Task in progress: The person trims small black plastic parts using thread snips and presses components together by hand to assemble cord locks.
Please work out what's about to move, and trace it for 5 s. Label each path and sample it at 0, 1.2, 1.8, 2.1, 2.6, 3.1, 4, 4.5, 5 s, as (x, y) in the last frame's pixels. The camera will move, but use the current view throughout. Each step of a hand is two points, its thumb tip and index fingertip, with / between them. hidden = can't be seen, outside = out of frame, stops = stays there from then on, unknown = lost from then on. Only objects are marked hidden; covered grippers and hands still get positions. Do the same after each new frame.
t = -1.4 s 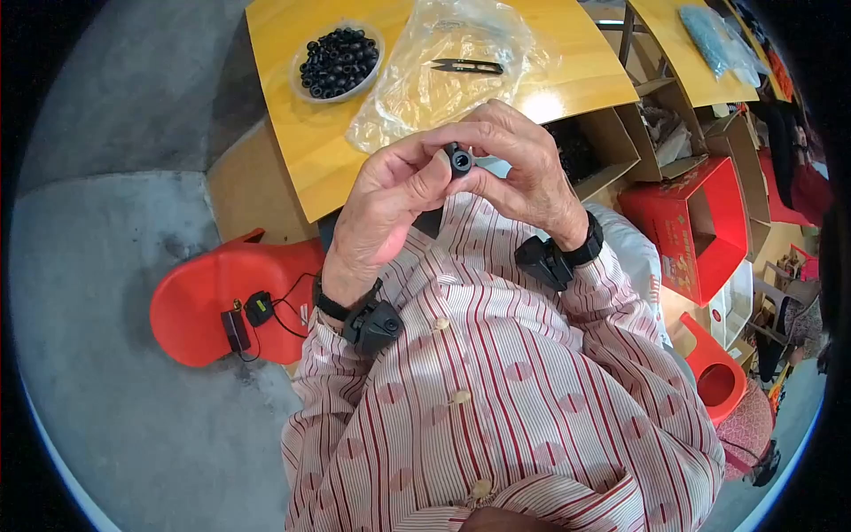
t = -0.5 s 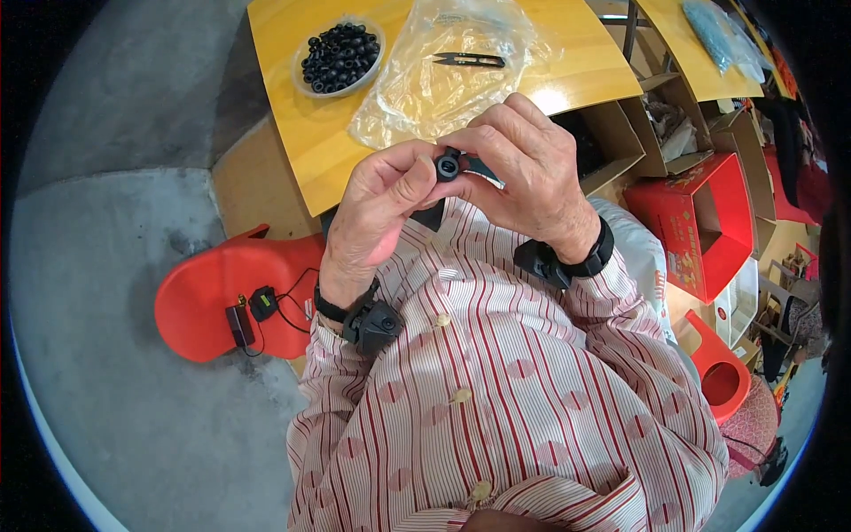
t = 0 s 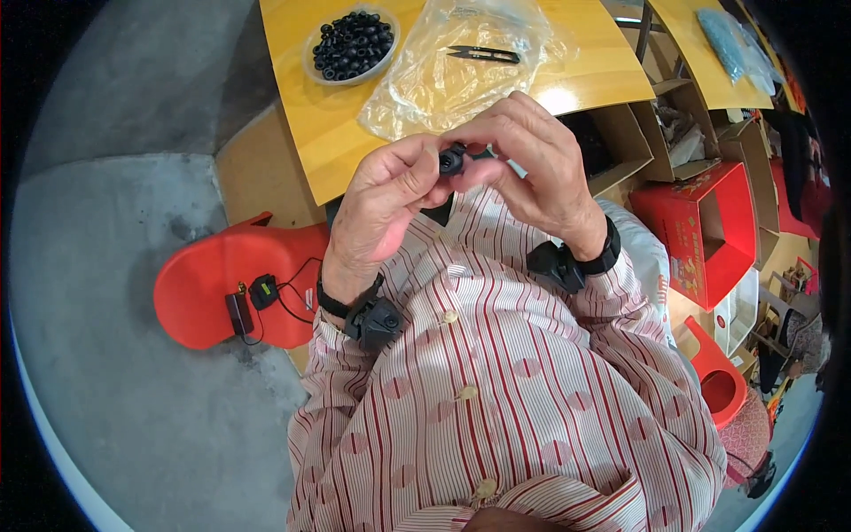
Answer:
black thread snips: (484, 53) (484, 53) (486, 54) (492, 50) (471, 87) (454, 138) (444, 150) (444, 148) (430, 148)
black plastic cord lock: (452, 160) (429, 150) (397, 146) (394, 148) (400, 145) (401, 141) (408, 144) stops
left hand: (422, 142)/(461, 149) (408, 141)/(432, 138) (378, 148)/(404, 138) (378, 150)/(401, 140) (378, 143)/(405, 137) (407, 155)/(402, 131) (408, 150)/(387, 131) (419, 154)/(402, 137) (414, 154)/(401, 144)
right hand: (458, 181)/(462, 140) (482, 101)/(486, 91) (484, 62)/(487, 46) (491, 56)/(499, 41) (458, 103)/(476, 96) (441, 148)/(436, 133) (431, 143)/(423, 138) (433, 149)/(423, 138) (429, 166)/(417, 133)

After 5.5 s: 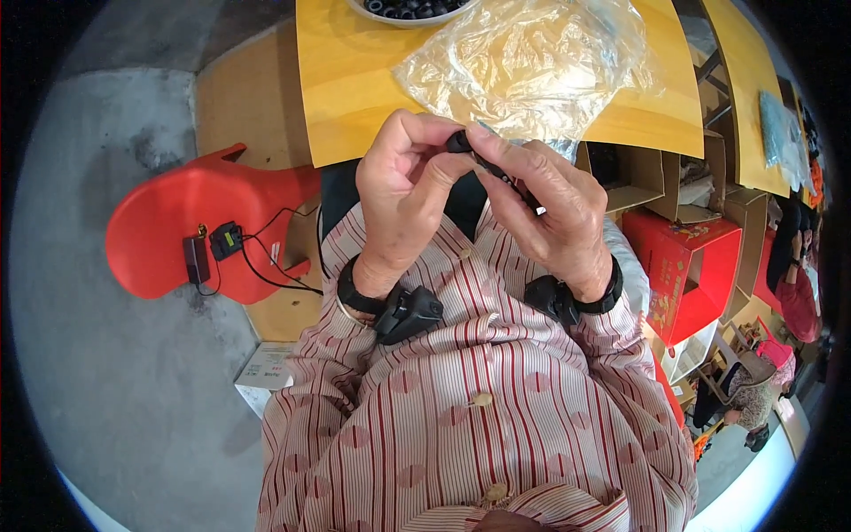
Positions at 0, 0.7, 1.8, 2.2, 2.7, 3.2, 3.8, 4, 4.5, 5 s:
black thread snips: (505, 177) (508, 176) (514, 157) (515, 162) (515, 158) (545, 141) (562, 72) (571, 58) stops
black plastic cord lock: (459, 141) (464, 145) (470, 140) (472, 142) (469, 134) (446, 111) (458, 113) (461, 109) (475, 104) (497, 106)
left hand: (467, 153)/(450, 131) (458, 149)/(454, 142) (446, 128)/(473, 141) (465, 144)/(467, 136) (464, 140)/(463, 129) (425, 110)/(456, 115) (436, 107)/(468, 116) (440, 106)/(472, 111) (454, 96)/(481, 109) (484, 97)/(505, 101)
right hand: (492, 176)/(479, 131) (501, 174)/(483, 135) (496, 163)/(484, 128) (494, 172)/(481, 138) (491, 167)/(477, 131) (519, 150)/(531, 100) (554, 88)/(558, 53) (569, 65)/(570, 42) (575, 64)/(574, 44) (522, 106)/(523, 76)

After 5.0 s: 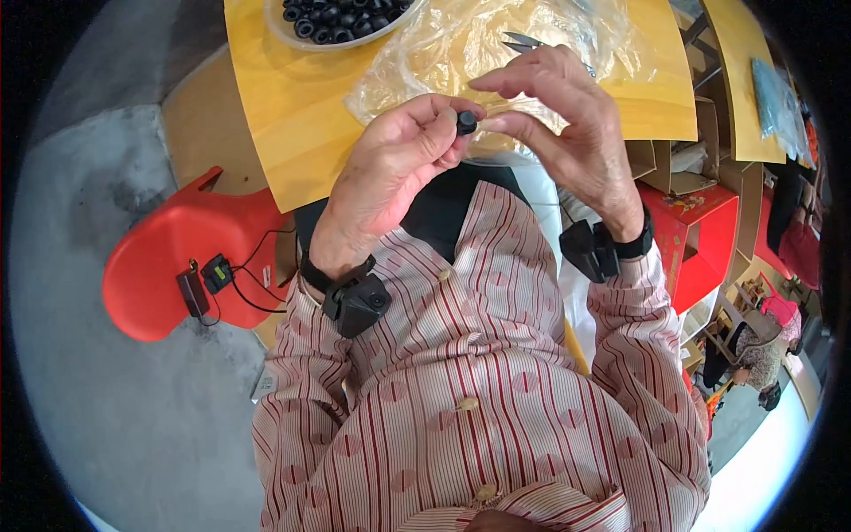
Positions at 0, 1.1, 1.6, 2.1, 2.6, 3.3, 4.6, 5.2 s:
black plastic cord lock: (465, 122) (484, 122) (476, 155) (469, 183) (467, 195) (471, 189) hidden hidden
left hand: (449, 117)/(475, 113) (461, 129)/(468, 112) (440, 156)/(457, 134) (479, 213)/(470, 147) (473, 217)/(471, 168) (477, 215)/(476, 161) (411, 168)/(416, 158) (388, 141)/(381, 142)
right hand: (493, 121)/(492, 87) (475, 144)/(485, 113) (457, 186)/(457, 142) (454, 219)/(446, 166) (453, 222)/(450, 182) (459, 215)/(459, 174) (683, 162)/(692, 158) (536, 93)/(532, 85)

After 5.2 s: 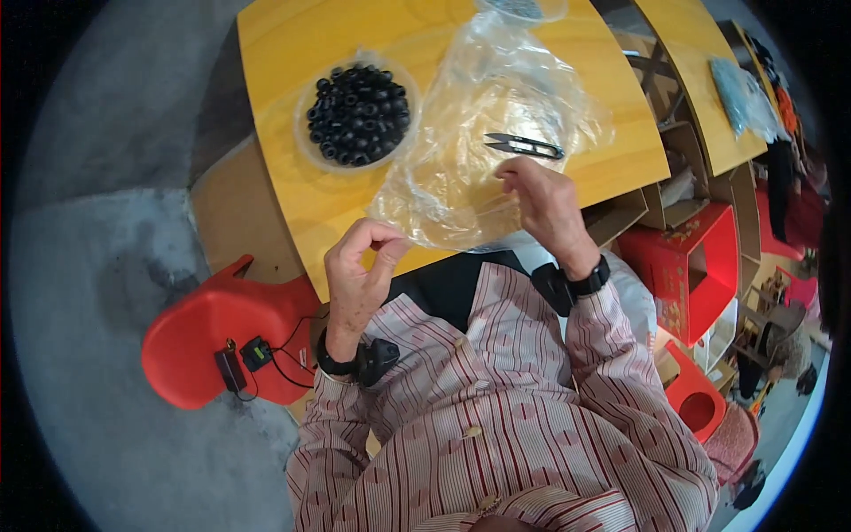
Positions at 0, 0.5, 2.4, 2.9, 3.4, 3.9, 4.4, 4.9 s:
left hand: (401, 241)/(396, 243) (423, 213)/(412, 175) unknown
right hand: (515, 181)/(510, 174) (590, 154)/(465, 146) unknown

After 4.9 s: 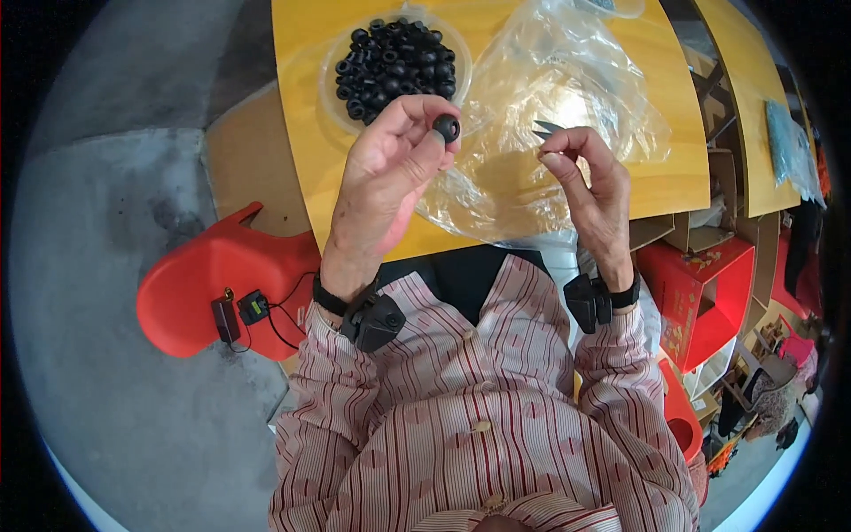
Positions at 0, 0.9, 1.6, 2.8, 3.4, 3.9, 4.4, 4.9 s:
round black cord lock housing: (447, 128) (471, 172) (462, 172) (481, 188) (484, 192) (479, 172) stops
tiny metal spring: hidden (507, 202) (508, 181) (486, 186) (483, 177) (481, 170) (491, 173) (489, 170)
left hand: (435, 143)/(448, 112) (451, 173)/(473, 157) (444, 161)/(470, 162) (464, 175)/(487, 176) (482, 197)/(490, 176) (480, 187)/(482, 167) stops
right hand: (544, 158)/(547, 150) (501, 204)/(503, 193) (507, 186)/(503, 177) (500, 192)/(501, 176) (498, 195)/(491, 185) (480, 93)/(462, 80) (446, 91)/(426, 76) (448, 88)/(438, 75)

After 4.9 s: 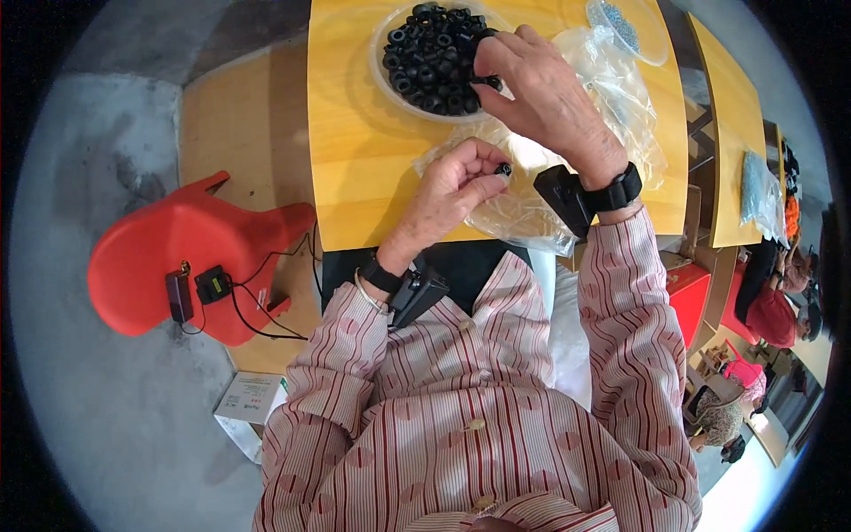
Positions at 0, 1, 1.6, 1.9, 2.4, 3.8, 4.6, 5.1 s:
small black cord lock plunger: (488, 82) (521, 178) (519, 181) (518, 182) (516, 185) (517, 191) stops
left hand: (499, 183)/(504, 162) (493, 185)/(496, 162) (500, 193)/(499, 167) (499, 193)/(500, 168) (497, 194)/(501, 169) (497, 198)/(504, 176) (496, 191)/(502, 174) (499, 185)/(497, 181)
right hand: (492, 85)/(489, 71) (524, 186)/(520, 170) (518, 188)/(518, 174) (518, 189)/(520, 176) (516, 193)/(521, 179) (517, 195)/(519, 189) (512, 195)/(518, 191) (503, 201)/(517, 193)

